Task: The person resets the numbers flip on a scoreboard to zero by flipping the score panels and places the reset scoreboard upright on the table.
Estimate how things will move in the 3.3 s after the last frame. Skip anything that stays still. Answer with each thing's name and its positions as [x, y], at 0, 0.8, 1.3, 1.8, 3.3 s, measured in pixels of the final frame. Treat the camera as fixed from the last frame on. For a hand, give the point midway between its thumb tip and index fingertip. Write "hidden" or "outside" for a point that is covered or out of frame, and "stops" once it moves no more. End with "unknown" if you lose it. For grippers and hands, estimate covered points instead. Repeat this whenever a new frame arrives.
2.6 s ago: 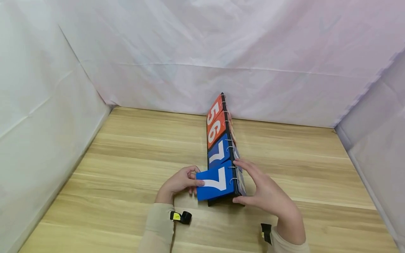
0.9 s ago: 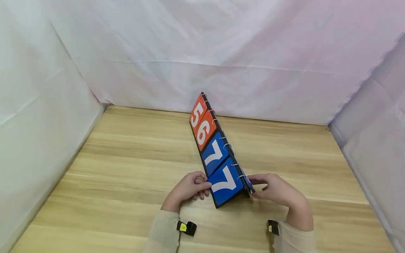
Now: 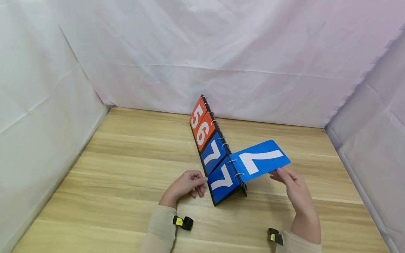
left hand: [205, 183] [206, 177] [204, 172] [190, 165] unknown
right hand: [275, 167] [242, 177] [236, 178] [233, 179] unknown

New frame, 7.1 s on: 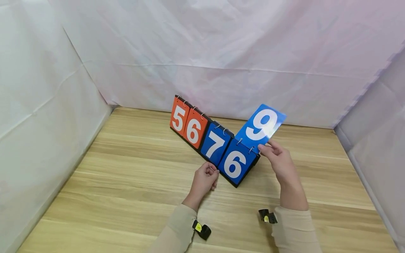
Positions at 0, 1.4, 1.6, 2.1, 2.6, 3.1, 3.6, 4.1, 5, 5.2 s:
left hand: [218, 172] [208, 163] [208, 163] [221, 169] [221, 168] [218, 167] stops
right hand: [262, 141] [247, 161] [246, 163] [253, 161] [264, 153] [259, 154] [255, 155] [261, 162] [271, 137] [278, 129]

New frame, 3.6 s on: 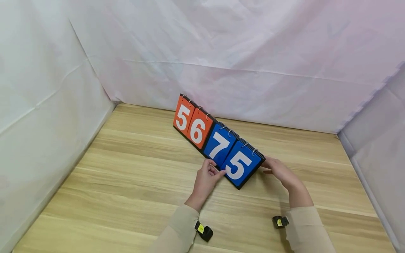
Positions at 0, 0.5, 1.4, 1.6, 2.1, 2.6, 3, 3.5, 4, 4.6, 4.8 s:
left hand: [221, 169] [222, 170] [222, 169] [221, 170] [221, 171] [215, 165] [216, 162] [222, 169] [223, 172] [221, 169] [222, 169]
right hand: [259, 157] [265, 164] [277, 140] [284, 132] [269, 141] [263, 146] [253, 157] [249, 166] [269, 152] [259, 157] [258, 159]

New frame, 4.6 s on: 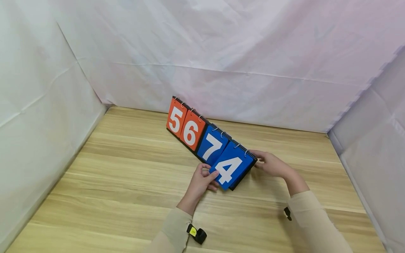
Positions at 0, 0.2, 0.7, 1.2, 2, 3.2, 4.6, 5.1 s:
left hand: [215, 170] [215, 170] [215, 170] [215, 169] [208, 165] [211, 168] [215, 171] [216, 168]

